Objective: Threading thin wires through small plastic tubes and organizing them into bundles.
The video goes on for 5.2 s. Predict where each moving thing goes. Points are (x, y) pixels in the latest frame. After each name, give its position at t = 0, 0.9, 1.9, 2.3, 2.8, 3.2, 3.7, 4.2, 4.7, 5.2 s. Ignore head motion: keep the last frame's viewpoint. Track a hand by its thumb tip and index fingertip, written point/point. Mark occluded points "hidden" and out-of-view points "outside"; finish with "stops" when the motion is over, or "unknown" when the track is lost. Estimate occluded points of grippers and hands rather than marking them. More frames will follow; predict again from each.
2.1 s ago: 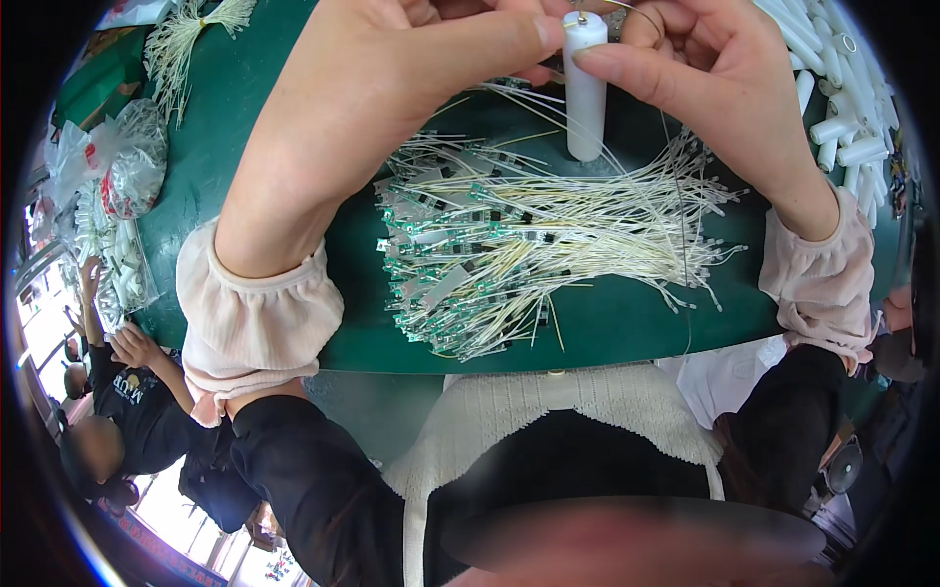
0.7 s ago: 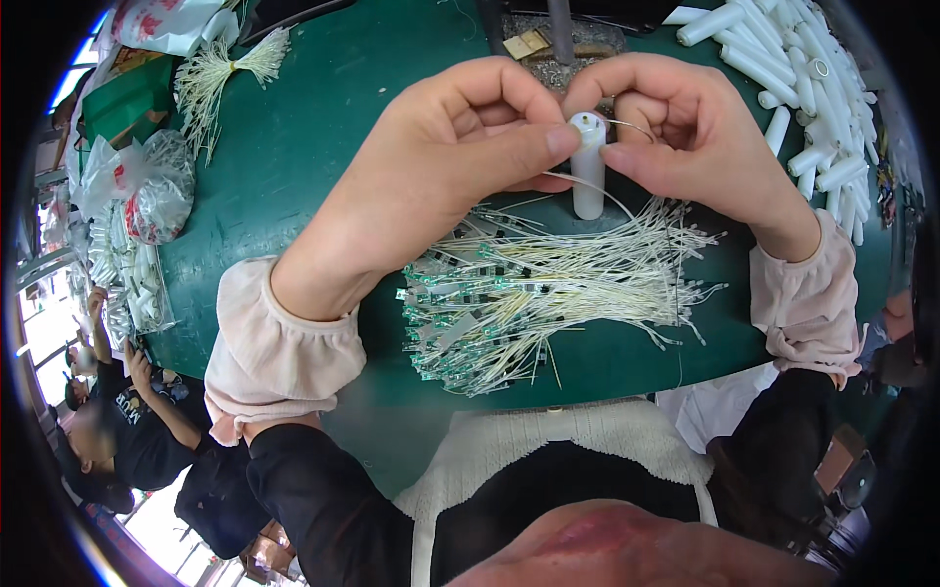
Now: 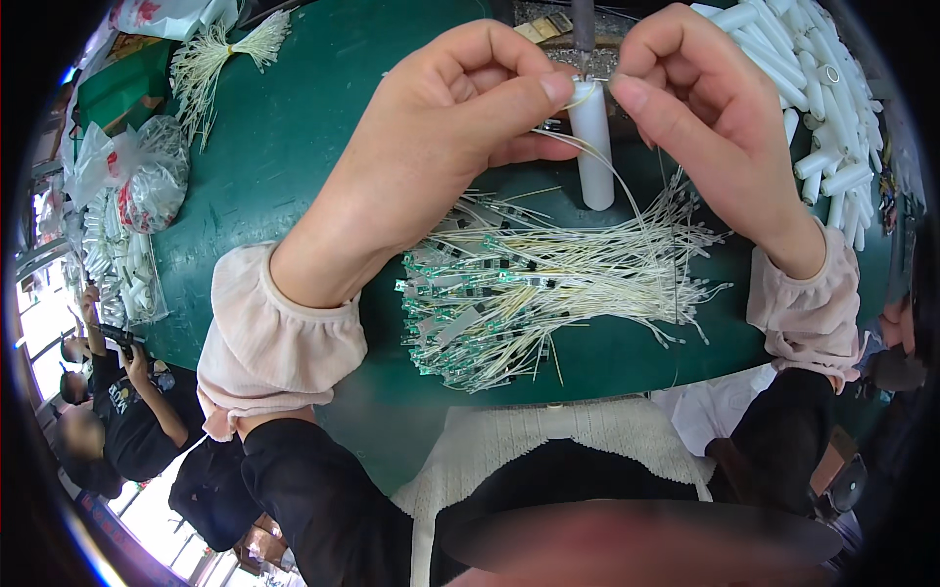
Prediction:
white plastic tube: (593, 144) (605, 196) hidden hidden hidden hidden hidden hidden hidden hidden
white plastic tube: hidden hidden (737, 103) (739, 116) (674, 118) (628, 180) (628, 231) (615, 198) (601, 181) (599, 176)
small circuit board with thin wires: (543, 132) (566, 189) hidden hidden hidden hidden hidden hidden hidden hidden
small circuit board with thin wires: hidden hidden hidden hidden hidden (518, 254) (549, 212) (560, 215) (535, 211) (558, 188)
thin silver solder wire: (605, 81) (635, 72) hidden hidden (715, 278) (687, 348) (628, 186) (623, 133) (635, 94) (648, 97)
left hand: (550, 78)/(558, 83) (548, 103)/(548, 122) (323, 287)/(322, 260) (499, 270)/(497, 255) (475, 239)/(484, 202) (482, 246)/(497, 225) (527, 234)/(542, 201) (571, 197)/(578, 173) (579, 180)/(569, 168) (581, 135)/(572, 149)
right hand: (613, 98)/(622, 81) (648, 59)/(662, 82) (762, 111)/(757, 90) (764, 140)/(770, 121) (699, 140)/(708, 125) (608, 162)/(635, 145) (618, 256)/(623, 218) (619, 219)/(618, 165) (611, 196)/(596, 139) (618, 173)/(602, 127)

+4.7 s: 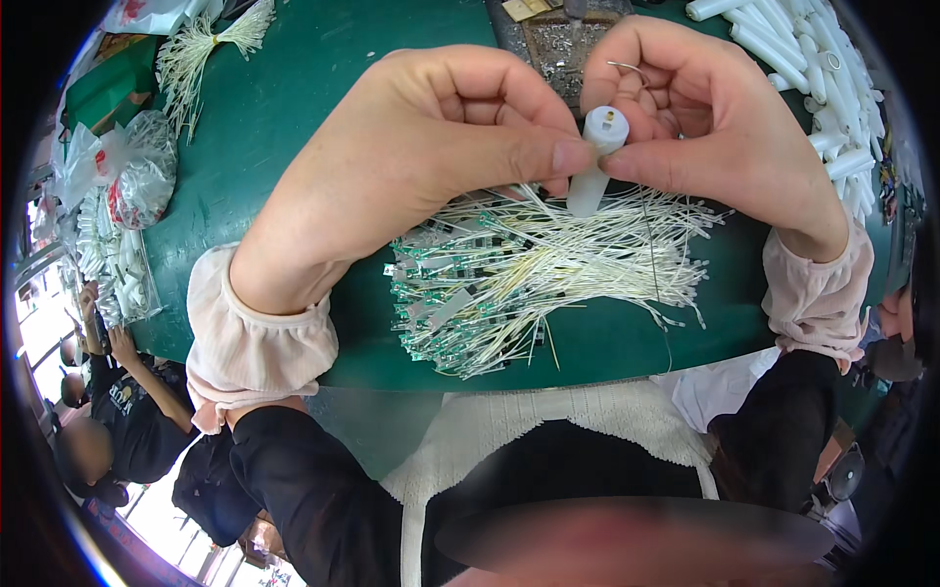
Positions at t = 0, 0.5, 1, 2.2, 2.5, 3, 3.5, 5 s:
white plastic tube: (596, 158) (595, 154) (599, 157) (595, 121) (606, 122) (594, 144) (612, 150) (587, 124)
small circuit board with thin wires: (526, 191) (550, 166) (543, 145) (517, 114) (525, 111) (521, 136) (562, 145) (527, 121)
thin silver solder wire: (632, 68) (646, 72) (646, 76) (625, 46) (629, 41) (637, 59) (664, 64) (622, 37)
left hand: (572, 158)/(562, 145) (574, 109)/(565, 125) (540, 88)/(547, 101) (537, 41)/(538, 54) (544, 36)/(542, 50) (544, 77)/(545, 83) (546, 243)/(552, 225) (535, 59)/(535, 67)
right hand: (607, 175)/(590, 115) (615, 150)/(596, 103) (610, 129)/(607, 86) (632, 32)/(636, 52) (635, 29)/(637, 48) (602, 112)/(600, 64) (615, 129)/(605, 82) (622, 34)/(634, 43)

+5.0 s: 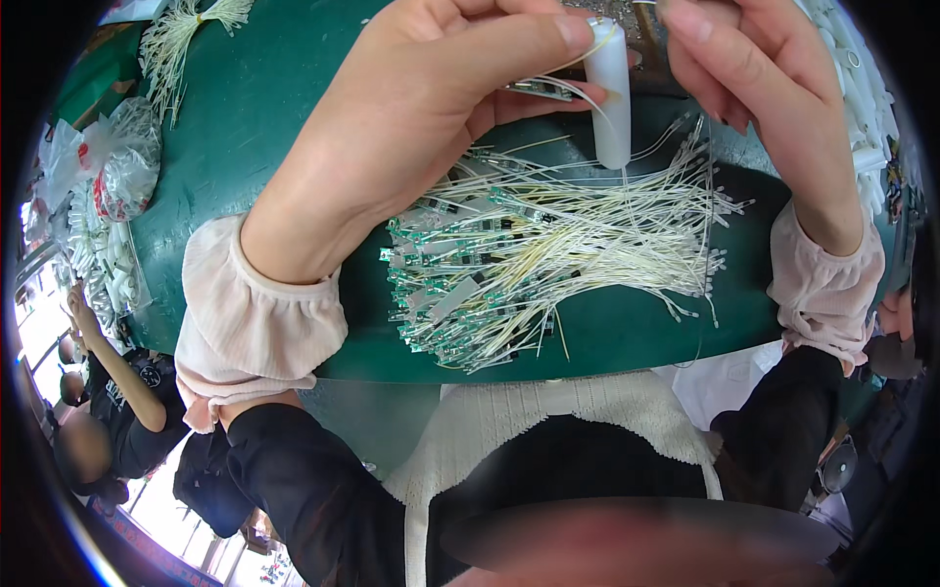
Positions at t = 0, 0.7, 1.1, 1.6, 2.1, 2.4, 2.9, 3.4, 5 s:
white plastic tube: (609, 94) (630, 96) (631, 145) (139, 356) hidden hidden hidden hidden hidden
white plastic tube: hidden hidden hidden hidden hidden hidden (771, 50) (641, 107) (598, 119)
small circuit board with thin wires: (543, 88) (561, 87) (553, 131) (189, 388) hidden hidden hidden hidden hidden
thin silver solder wire: (649, 4) hidden hidden (817, 239) hidden hidden hidden (649, 35) (581, 48)
left hand: (554, 20)/(553, 31) (580, 17)/(583, 23) (587, 47)/(578, 58) (79, 406)/(56, 297) (237, 375)/(226, 351) (312, 243)/(309, 195) (487, 243)/(512, 209) (488, 197)/(489, 193) (458, 229)/(458, 219)
right hand: (651, 1)/(660, 12) (655, 11)/(671, 24) outside/(686, 29) unknown

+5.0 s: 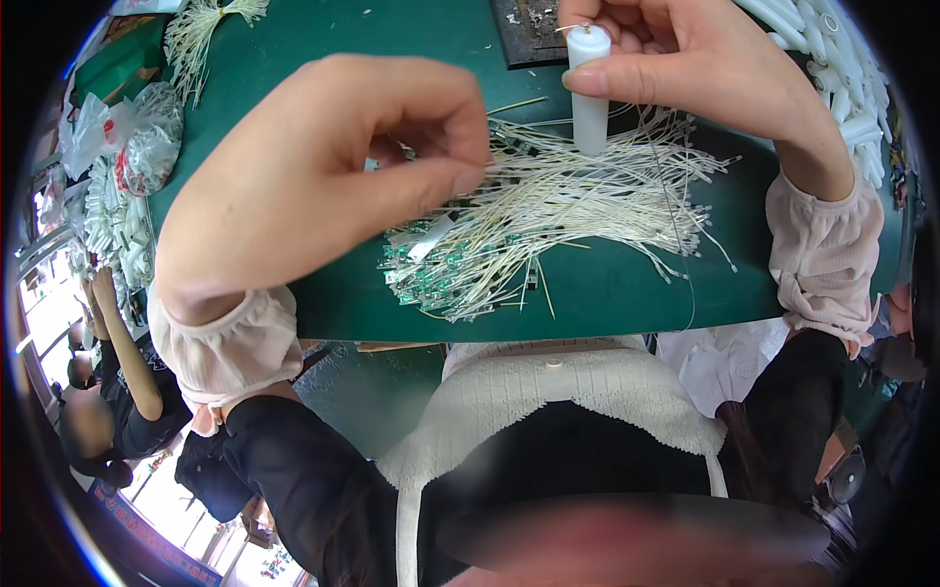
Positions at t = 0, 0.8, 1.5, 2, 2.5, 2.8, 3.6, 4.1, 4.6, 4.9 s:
white plastic tube: (589, 91) (618, 95) (616, 97) (606, 92) (580, 61) (583, 50) (587, 51) (588, 65) (597, 72) (595, 71)
small circuit board with thin wires: (492, 173) (555, 110) (541, 91) (546, 80) (516, 37) (516, 18) (511, 16) (522, 42) (564, 61) (565, 60)
thin silver solder wire: (570, 26) (623, 38) (638, 8) (635, 1) outside outside outside (633, 5) (643, 12) (646, 9)
left hand: (453, 192)/(453, 183) (529, 104)/(530, 94) (551, 48)/(556, 45) (531, 29)/(541, 32) outside outside outside outside (524, 10)/(529, 13) (532, 15)/(536, 14)
right hand: (569, 85)/(600, 56) (618, 103)/(610, 55) (628, 105)/(611, 57) (617, 79)/(587, 42) (623, 4)/(634, 2) (608, 3)/outside (598, 1)/outside (590, 50)/(611, 7) (598, 69)/(606, 13) (602, 56)/(589, 16)

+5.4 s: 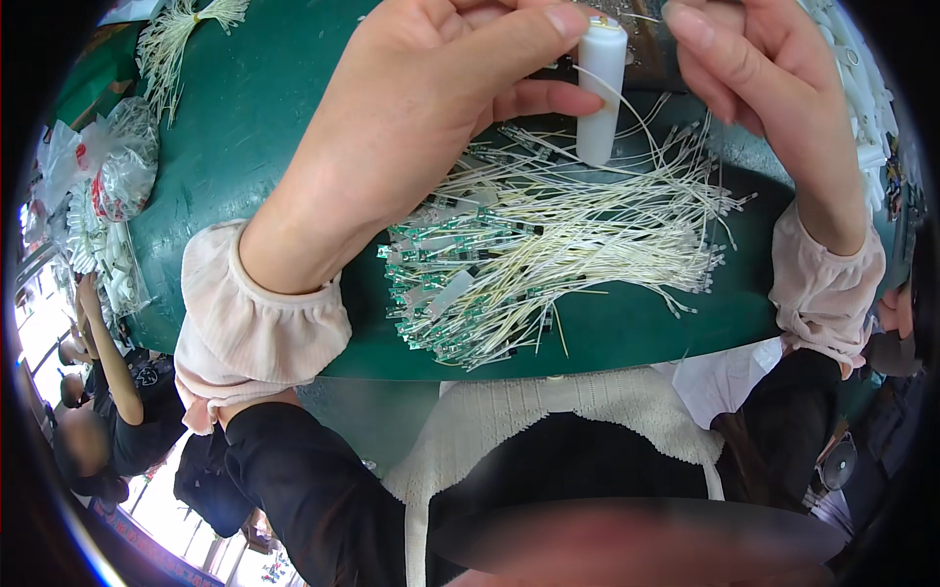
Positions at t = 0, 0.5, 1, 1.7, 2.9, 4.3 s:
white plastic tube: (599, 91) (598, 76) (604, 80) (220, 163) hidden hidden
white plastic tube: hidden hidden hidden hidden (792, 45) (639, 148)
small circuit board with thin wires: (570, 65) (559, 47) (568, 49) hidden hidden hidden
thin silver solder wire: (652, 19) (628, 3) (711, 88) (767, 178) hidden (695, 51)
left hand: (542, 1)/(545, 12) outside outside (62, 325)/(62, 165) (548, 154)/(559, 138) (622, 112)/(616, 116)
right hand: (649, 18)/(664, 14) (637, 14)/(642, 10) (639, 5)/(651, 2) (792, 30)/(783, 46) (811, 56)/(818, 42) (653, 158)/(628, 90)

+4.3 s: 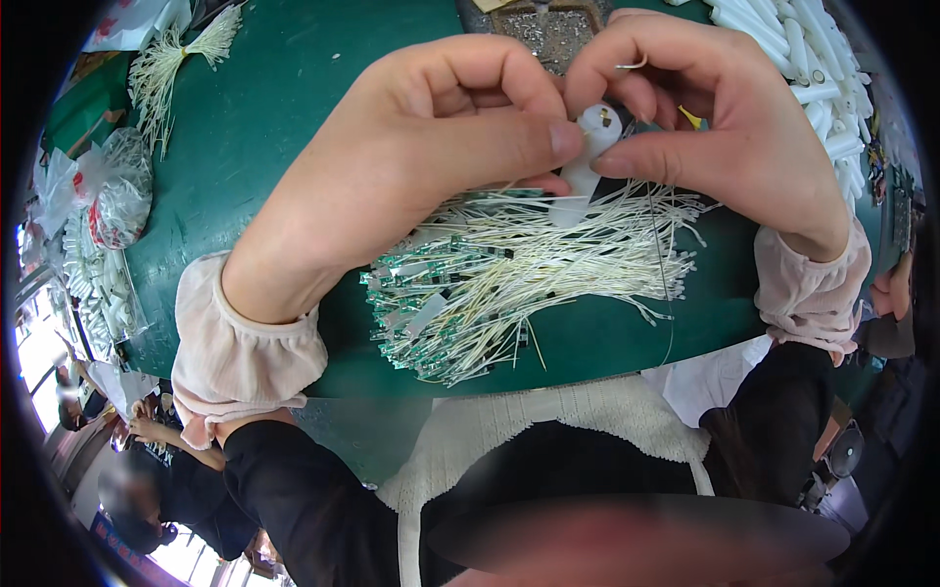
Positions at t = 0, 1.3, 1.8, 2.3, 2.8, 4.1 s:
white plastic tube: (583, 164) (569, 102) (567, 114) (548, 113) (555, 113) (562, 120)
small circuit board with thin wires: (526, 191) (489, 104) (487, 115) (484, 130) (475, 110) (492, 170)
thin silver solder wire: (633, 65) (591, 31) (612, 40) (608, 37) (608, 38) (610, 49)
left hand: (560, 134)/(556, 138) (511, 30)/(517, 39) (521, 47)/(523, 54) (505, 110)/(496, 97) (504, 79)/(496, 58) (490, 67)/(492, 72)
right hand: (600, 172)/(572, 111) (598, 31)/(611, 31) (573, 69)/(580, 29) (553, 99)/(549, 47) (557, 99)/(552, 41) (575, 112)/(542, 62)

